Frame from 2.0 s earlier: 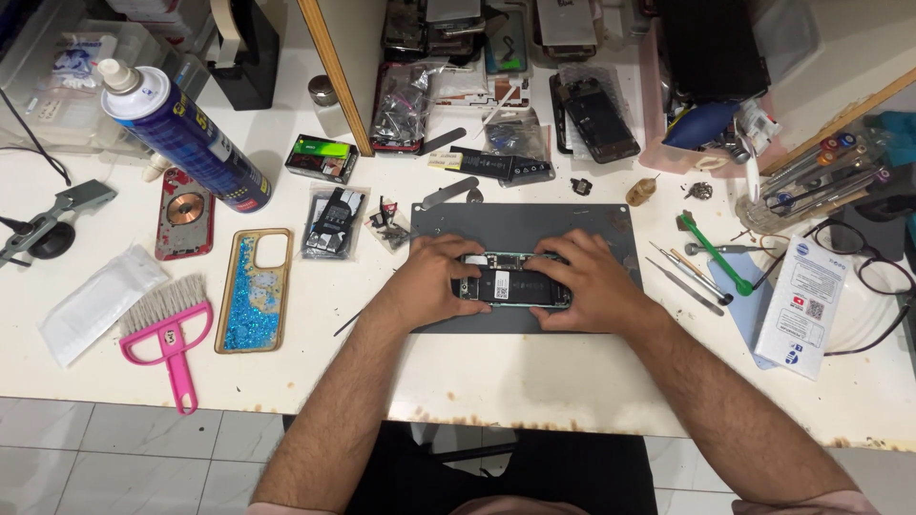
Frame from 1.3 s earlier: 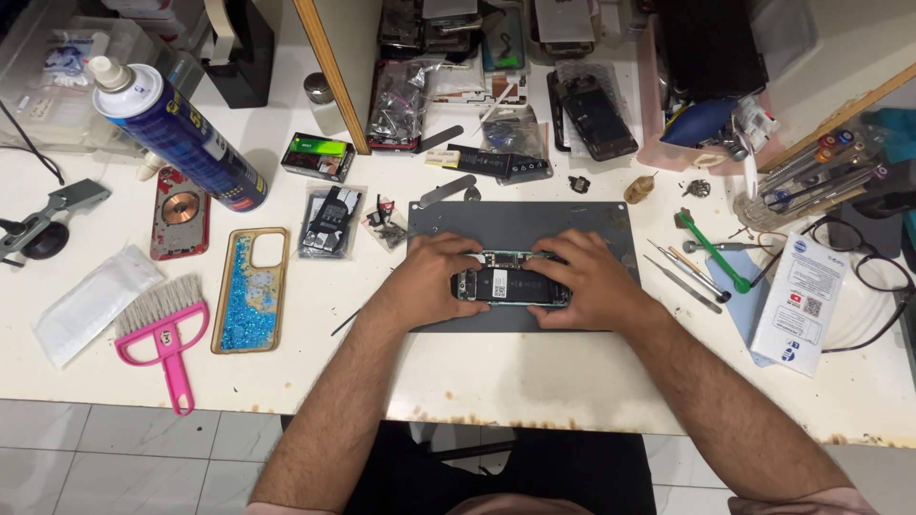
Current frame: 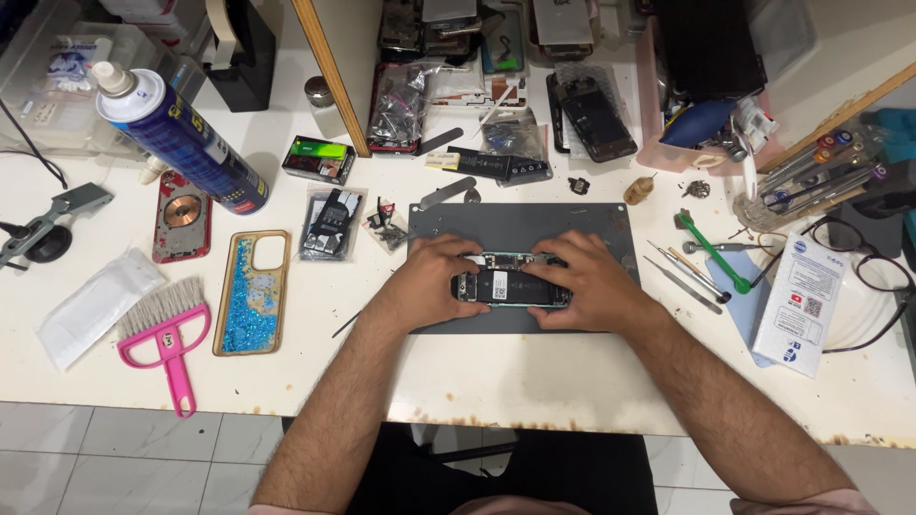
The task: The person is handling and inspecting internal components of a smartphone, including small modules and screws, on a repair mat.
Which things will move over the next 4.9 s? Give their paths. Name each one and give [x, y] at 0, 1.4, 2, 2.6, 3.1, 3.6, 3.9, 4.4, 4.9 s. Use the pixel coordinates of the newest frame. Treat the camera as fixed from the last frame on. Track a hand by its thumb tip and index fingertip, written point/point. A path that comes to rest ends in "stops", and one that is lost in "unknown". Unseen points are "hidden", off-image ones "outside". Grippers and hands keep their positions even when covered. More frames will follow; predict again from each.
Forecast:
left hand: [484, 312]/[478, 273] [487, 311]/[481, 272] [493, 314]/[492, 259] [443, 226]/[451, 206] [408, 215]/[435, 207] [476, 255]/[464, 241] [464, 260]/[469, 241] [442, 246]/[453, 237] [445, 246]/[454, 237]
right hand: [531, 309]/[524, 267] [531, 310]/[525, 270] [533, 312]/[527, 256] [596, 229]/[579, 197] [628, 221]/[575, 206] [545, 293]/[548, 236] [559, 250]/[569, 210] [598, 136]/[635, 100] [573, 146]/[622, 120]

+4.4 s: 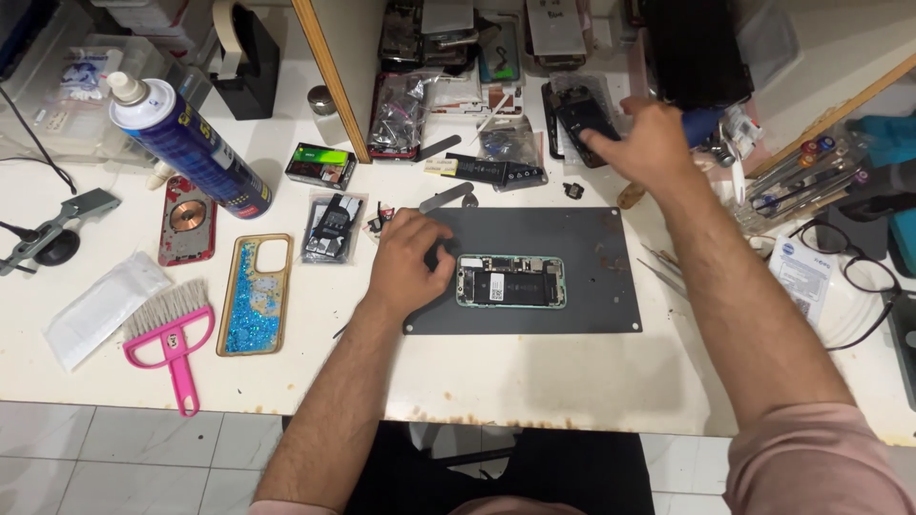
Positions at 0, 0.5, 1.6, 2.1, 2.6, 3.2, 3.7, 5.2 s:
black phone screen panel: [587, 120] [591, 113] [496, 270] [513, 249] [506, 268] [513, 276] stops
left hand: [441, 247]/[451, 239] [443, 247]/[452, 239] [478, 245]/[456, 299] [483, 255]/[487, 246] [486, 301]/[485, 244] [480, 308]/[485, 250] [483, 307]/[486, 252] [476, 312]/[481, 253]
right hand: [591, 142]/[626, 107] [567, 152]/[614, 127] [533, 285]/[500, 250] [560, 247]/[549, 223] [556, 304]/[546, 237] [547, 315]/[545, 251] [549, 315]/[546, 254] [549, 316]/[552, 255]

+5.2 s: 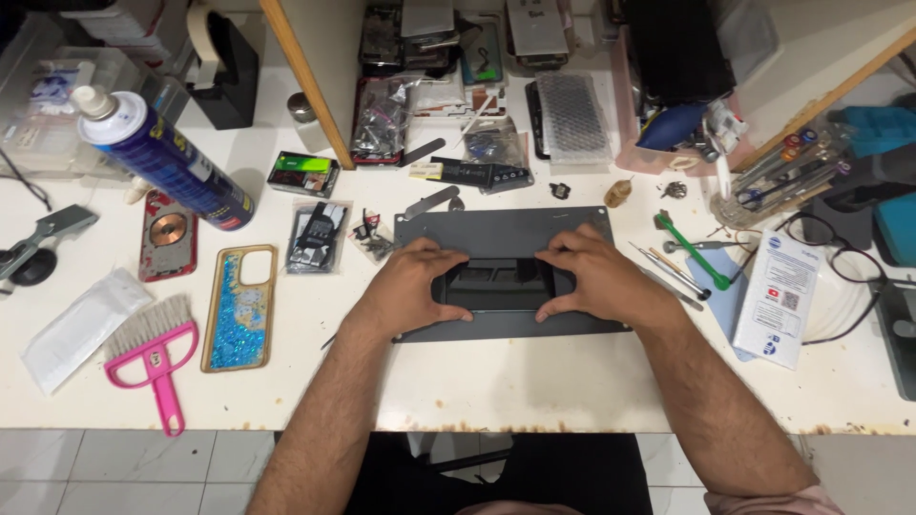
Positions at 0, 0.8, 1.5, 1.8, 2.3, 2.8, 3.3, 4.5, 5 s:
black round eyeglasses: [833, 248] [833, 248] [833, 248] [833, 248] [833, 248] [833, 248] [833, 248] [833, 248] [816, 236]
clear cup of screwdrivers: [764, 185] [764, 185] [764, 185] [764, 185] [764, 185] [764, 185] [766, 193] [744, 187] [744, 187]
left hand: [465, 319]/[469, 259] [474, 320]/[463, 260] [483, 300]/[471, 261] [487, 301]/[469, 263] [489, 329]/[466, 262] [500, 324]/[477, 259] [504, 320]/[480, 258] stops
right hand: [540, 320]/[540, 258] [544, 325]/[544, 258] [529, 309]/[532, 243] [534, 292]/[531, 241] [792, 176]/[801, 157] [870, 183]/[826, 168] [771, 220]/[777, 198] [824, 178]/[796, 184] [856, 245]/[837, 249]

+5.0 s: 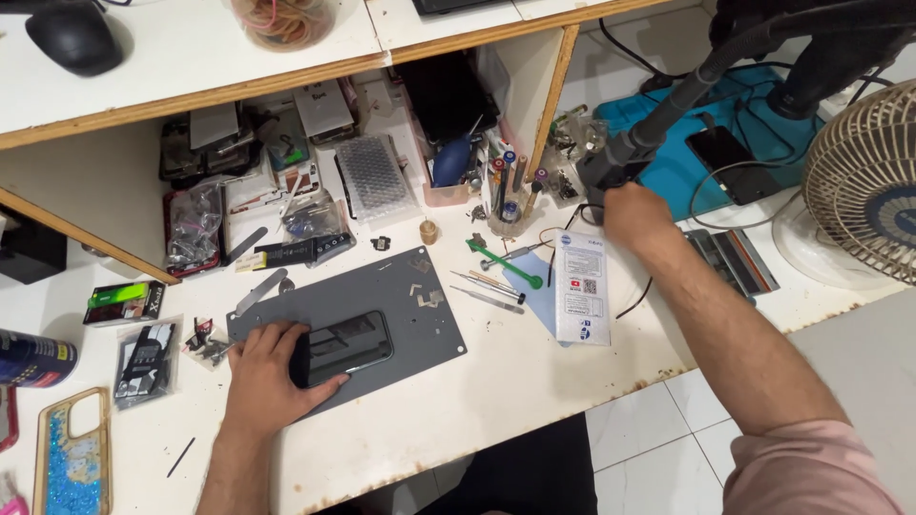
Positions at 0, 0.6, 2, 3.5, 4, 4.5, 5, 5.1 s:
black phone screen panel: [341, 345] [323, 353] [323, 353] [323, 353] [323, 353] [338, 346] stops
black round eyeglasses: [595, 217] [572, 292] [368, 378] hidden outside stops
left hand: [345, 380]/[306, 331] [426, 365]/[419, 300] [317, 403]/[368, 349] unknown
right hand: [624, 216]/[618, 222] [582, 281]/[572, 261] [442, 347]/[432, 327] [396, 369]/[398, 344] [492, 299]/[499, 273] [565, 213]/[570, 201] [589, 175]/[578, 164] [590, 163]/[579, 154]

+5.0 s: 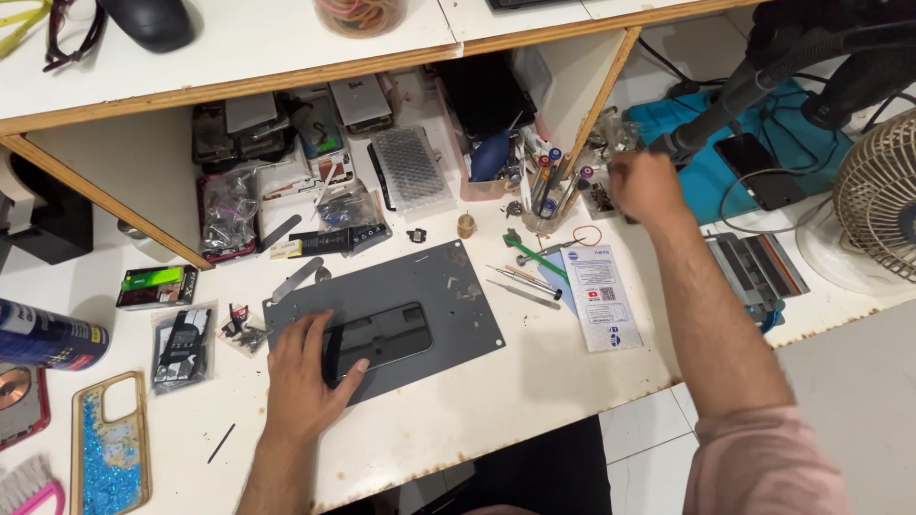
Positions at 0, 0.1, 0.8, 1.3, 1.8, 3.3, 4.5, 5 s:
opened smartphone with mint frame: [381, 338] [381, 338] [380, 337] [380, 337] [381, 337] [362, 307] [346, 306] [346, 306]
black phone screen panel: [381, 335] [381, 335] [380, 335] [380, 334] [381, 334] [362, 305] [346, 303] [346, 303]
small clear box of metal parts: [615, 133] [615, 133] [612, 128] [613, 144] [612, 211] [449, 322] [380, 343] [379, 342]
left hand: [361, 361]/[331, 316] [359, 360]/[331, 316] [350, 355]/[330, 317] [348, 354]/[330, 316] [358, 357]/[331, 315] [357, 345]/[338, 286] [384, 363]/[373, 325] [381, 361]/[367, 322]
right hand: [621, 176]/[609, 165] [620, 164]/[609, 155] [608, 165]/[597, 170] [617, 186]/[607, 193] [597, 233]/[628, 217] [460, 347]/[476, 306] [399, 340]/[401, 332] [405, 327]/[409, 322]

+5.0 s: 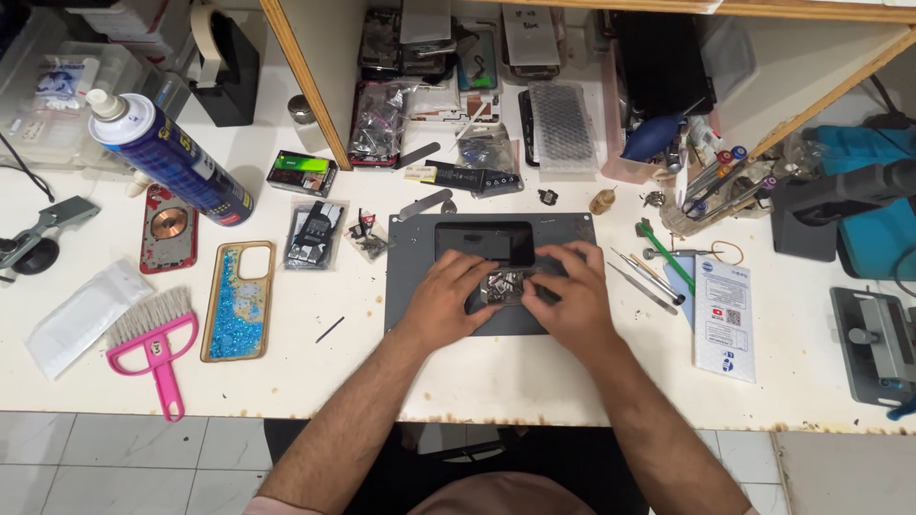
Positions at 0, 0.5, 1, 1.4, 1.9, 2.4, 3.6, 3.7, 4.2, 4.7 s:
small clear box of metal parts: [507, 286] [506, 284] [507, 285] [505, 287] [504, 290] [498, 291] [497, 280] [504, 282] [510, 277] [508, 266]
left hand: [495, 306]/[496, 264] [498, 305]/[498, 263] [499, 306]/[505, 268] [502, 307]/[505, 268] [503, 308]/[505, 267] [501, 309]/[502, 266] [497, 305]/[491, 262] [497, 305]/[491, 259] [498, 299]/[496, 255] [496, 287]/[495, 246]
right hand: [528, 281]/[533, 278] [527, 281]/[530, 275] [508, 292]/[515, 275] [516, 286]/[519, 281] [516, 291]/[505, 281] [512, 294]/[502, 288] [516, 279]/[512, 272] [532, 272]/[525, 266] [535, 278]/[529, 271] [515, 271]/[513, 258]

